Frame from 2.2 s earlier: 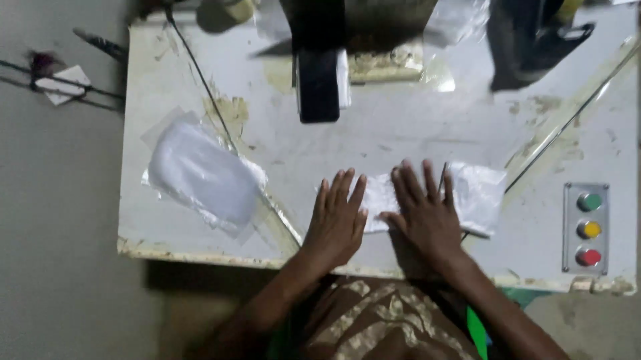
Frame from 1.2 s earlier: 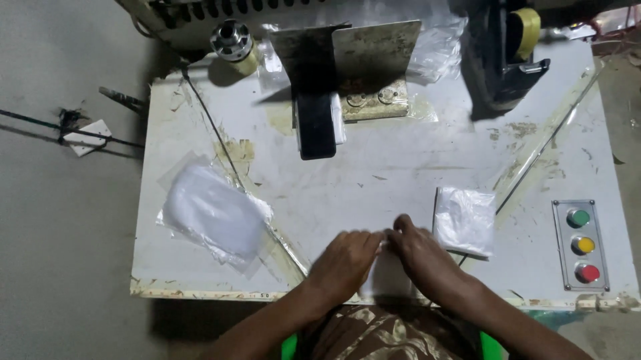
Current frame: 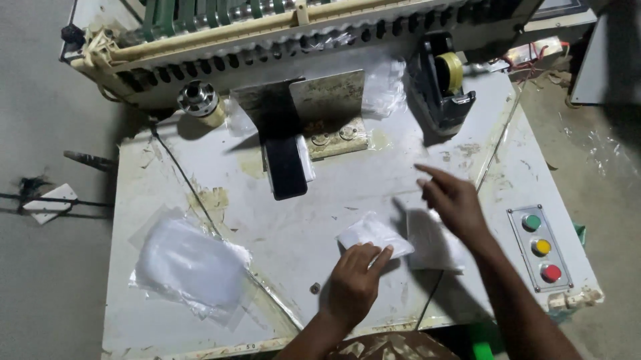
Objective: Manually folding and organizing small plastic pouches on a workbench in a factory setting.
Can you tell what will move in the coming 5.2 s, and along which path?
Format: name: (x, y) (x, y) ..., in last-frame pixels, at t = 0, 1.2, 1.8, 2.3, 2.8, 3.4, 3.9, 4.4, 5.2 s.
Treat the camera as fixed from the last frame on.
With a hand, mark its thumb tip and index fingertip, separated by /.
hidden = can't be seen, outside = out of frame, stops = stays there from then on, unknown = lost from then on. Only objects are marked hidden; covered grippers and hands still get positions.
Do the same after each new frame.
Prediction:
folded white plastic pouch packet: (375, 238) (454, 232) hidden hidden hidden hidden hidden hidden hidden
folded white plastic pouch packet: (433, 241) (460, 239) hidden hidden hidden hidden hidden hidden hidden
left hand: (370, 262)/(387, 248) (427, 249)/(417, 231) (405, 268)/(410, 253) (200, 148)/(208, 119) (216, 99)/(246, 96) (218, 99)/(175, 100) (200, 103)/(156, 103) (209, 90)/(240, 81) (333, 176)/(345, 177)
right hand: (422, 181)/(417, 170) (491, 253)/(496, 237) (609, 289)/(611, 284) (440, 112)/(404, 103) (390, 57)/(355, 82) (418, 110)/(418, 105) (410, 92)/(415, 89) (392, 45)/(346, 62) (433, 103)/(476, 72)

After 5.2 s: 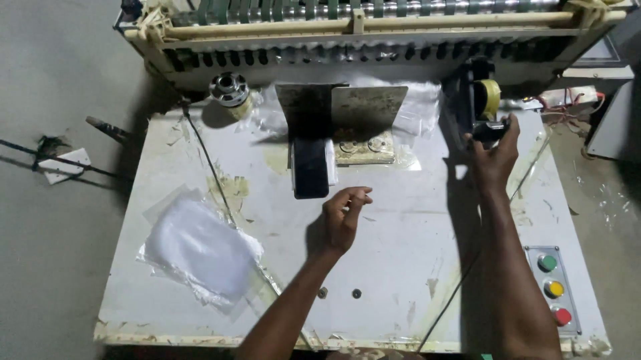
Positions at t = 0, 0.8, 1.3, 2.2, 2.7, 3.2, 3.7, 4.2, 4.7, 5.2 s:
bundle of clear plastic pouches: hidden hidden hidden (494, 210) (362, 279) (329, 297) (302, 263) (349, 309) (374, 263) (399, 248)
loose stack of clear plastic pouches: hidden hidden hidden hidden hidden (413, 292) (448, 213) (452, 234) stops
left hand: (362, 189)/(371, 191) (378, 207)/(383, 205) (385, 210)/(388, 209) (475, 205)/(474, 205) (366, 293)/(350, 295) (316, 279)/(315, 286) (295, 253)/(300, 246) (328, 297)/(316, 314) (361, 242)/(341, 247) (336, 222)/(336, 225)
right hand: (465, 135)/(514, 113) (447, 82)/(411, 104) (411, 65)/(406, 85) (517, 270)/(512, 263) (411, 275)/(391, 196) (383, 291)/(385, 284) (459, 199)/(470, 217) (376, 273)/(364, 276) (418, 245)/(396, 245) (400, 247)/(412, 245)

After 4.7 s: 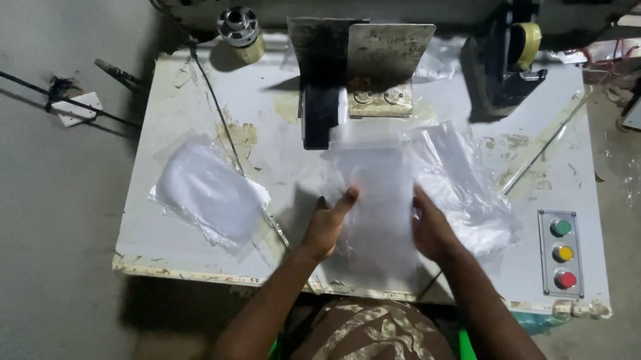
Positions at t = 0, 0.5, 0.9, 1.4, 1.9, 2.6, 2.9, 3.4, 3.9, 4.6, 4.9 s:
bundle of clear plastic pouches: (379, 210) (405, 193) (376, 218) (388, 206) (379, 282) (367, 262) (379, 210) (381, 206) (315, 263) (351, 202) (354, 198)
single clear plastic bag: hidden hidden hidden hidden hidden hidden hidden (232, 224) (245, 264) hidden hidden
left hand: (367, 184)/(347, 193) (343, 165)/(343, 170) (346, 183)/(345, 176) (394, 234)/(369, 224) (348, 294)/(358, 305) (365, 247)/(341, 248) (354, 205)/(364, 187) (242, 214)/(233, 209) (291, 240)/(318, 236) (355, 213)/(364, 200) (394, 238)/(409, 230)
right hand: (426, 195)/(403, 196) (406, 192)/(419, 191) (386, 203)/(394, 202) (377, 211)/(392, 202) (422, 284)/(409, 273) (379, 269)/(372, 261) (391, 233)/(392, 214) (371, 221)/(376, 210) (323, 262)/(305, 244) (368, 225)/(371, 210) (390, 223)/(386, 226)

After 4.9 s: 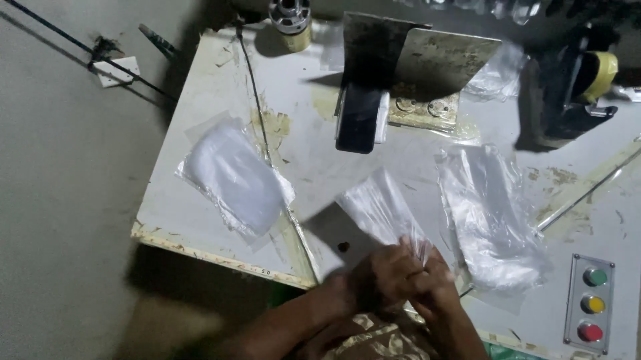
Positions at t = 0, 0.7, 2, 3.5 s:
bundle of clear plastic pouches: (386, 215) (388, 272) (397, 292) (439, 238)
left hand: (423, 265)/(442, 261) (392, 248)/(396, 209) (389, 266)/(397, 262) (442, 263)/(456, 262)
right hand: (417, 247)/(414, 250) (393, 254)/(401, 216) (407, 268)/(404, 260) (476, 240)/(481, 228)

